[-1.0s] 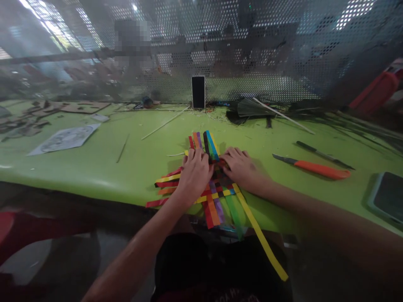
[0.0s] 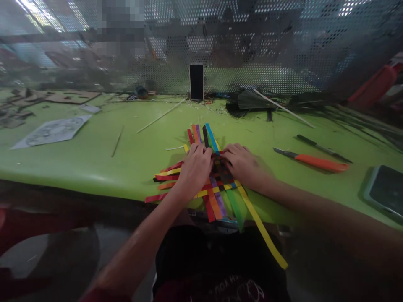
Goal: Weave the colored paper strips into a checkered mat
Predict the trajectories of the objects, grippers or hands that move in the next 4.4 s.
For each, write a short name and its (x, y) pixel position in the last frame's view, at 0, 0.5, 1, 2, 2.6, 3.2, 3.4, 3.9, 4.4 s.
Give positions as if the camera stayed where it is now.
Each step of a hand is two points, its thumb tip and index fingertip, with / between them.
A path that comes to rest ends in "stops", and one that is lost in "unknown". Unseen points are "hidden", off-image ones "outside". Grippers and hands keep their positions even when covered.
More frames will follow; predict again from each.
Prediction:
left hand: (210, 157)/(210, 156) (210, 157)/(214, 152) (216, 156)/(213, 154) (222, 153)/(214, 156) (224, 153)/(212, 154) (225, 153)/(213, 153) (221, 153)/(213, 155) (197, 187)/(206, 186) (149, 193)/(155, 189)
right hand: (223, 158)/(221, 159) (224, 157)/(221, 153) (225, 154)/(221, 152) (238, 187)/(232, 182) (231, 186)/(229, 182) (230, 185)/(228, 182) (231, 185)/(228, 182) (248, 189)/(239, 186) (217, 150)/(218, 147)

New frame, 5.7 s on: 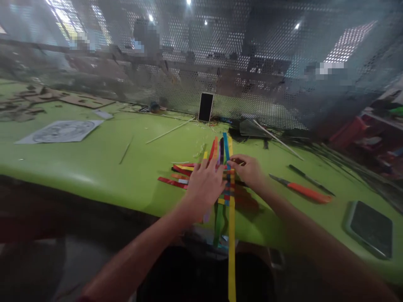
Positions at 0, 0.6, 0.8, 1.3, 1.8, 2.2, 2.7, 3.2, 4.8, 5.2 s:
woven mat of colored paper strips: (214, 181) (214, 187) (214, 188) (214, 187) (213, 186) (213, 185) (215, 185) (215, 186) (203, 183) (207, 184)
right hand: (228, 161)/(227, 162) (232, 179)/(227, 177) (231, 183)/(230, 182) (233, 184)/(231, 183) (232, 181)/(229, 166) (235, 180)/(229, 169) (232, 178)/(231, 170) (227, 177)/(228, 172) (222, 204)/(212, 204) (227, 202)/(214, 205)

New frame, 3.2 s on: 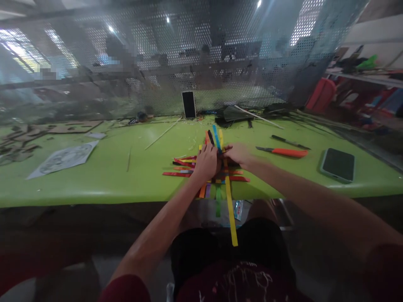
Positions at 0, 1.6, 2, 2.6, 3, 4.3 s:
woven mat of colored paper strips: (213, 167) (202, 165) stops
right hand: (221, 157)/(221, 153) (221, 177)/(213, 180) (225, 176)/(215, 180) (225, 210)/(213, 201) (215, 219)/(211, 202) (216, 168)/(219, 168)

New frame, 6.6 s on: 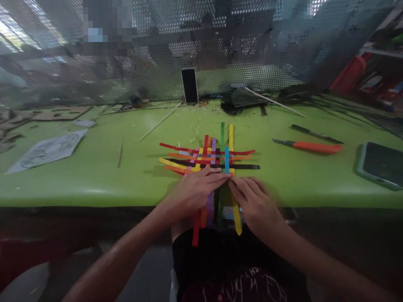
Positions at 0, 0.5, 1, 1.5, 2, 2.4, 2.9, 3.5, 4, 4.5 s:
woven mat of colored paper strips: (212, 164) (213, 163) (212, 164) (213, 163) (212, 163) (214, 162) (219, 160) (221, 158) (221, 158) (224, 157)
left hand: (214, 185)/(229, 180) (215, 179)/(228, 177) (188, 176)/(194, 171) (189, 178)/(195, 168) (191, 175)/(196, 167) (198, 179)/(201, 166) (213, 180)/(210, 176) (211, 182)/(216, 175) (209, 168)/(216, 171) (215, 168)/(219, 176)
right hand: (239, 195)/(228, 181) (236, 189)/(226, 180) (236, 186)/(227, 183) (236, 185)/(227, 181) (235, 185)/(226, 182) (240, 181)/(230, 177) (242, 162)/(241, 167) (244, 160)/(240, 164) (247, 156)/(237, 163) (246, 159)/(237, 165)

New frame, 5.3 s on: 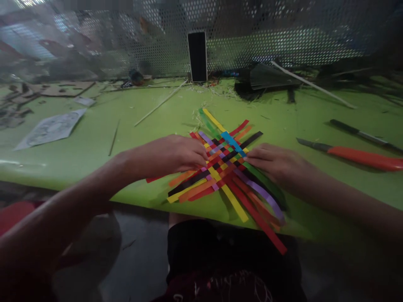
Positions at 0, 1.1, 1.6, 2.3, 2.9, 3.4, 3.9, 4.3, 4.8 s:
left hand: (205, 163)/(208, 171) (204, 172)/(211, 172) (203, 173)/(208, 174) (208, 177)/(213, 178) (201, 182)/(207, 181) (180, 174)/(208, 182) (212, 175)/(204, 177) (209, 182)/(217, 185) unknown

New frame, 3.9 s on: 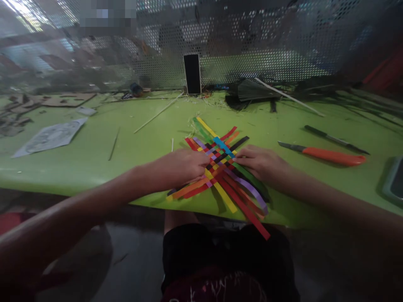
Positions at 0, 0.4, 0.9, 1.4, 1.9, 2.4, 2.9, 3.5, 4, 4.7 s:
left hand: (205, 174)/(198, 177) (202, 179)/(209, 183) unknown
right hand: (240, 162)/(232, 166) (240, 162)/(232, 165) (241, 162)/(235, 169) (248, 165)/(236, 169) (245, 167)/(238, 170) (243, 157)/(236, 165) (233, 154)/(229, 156) (226, 154)/(218, 143) (222, 145)/(220, 147) (235, 148)/(230, 151)

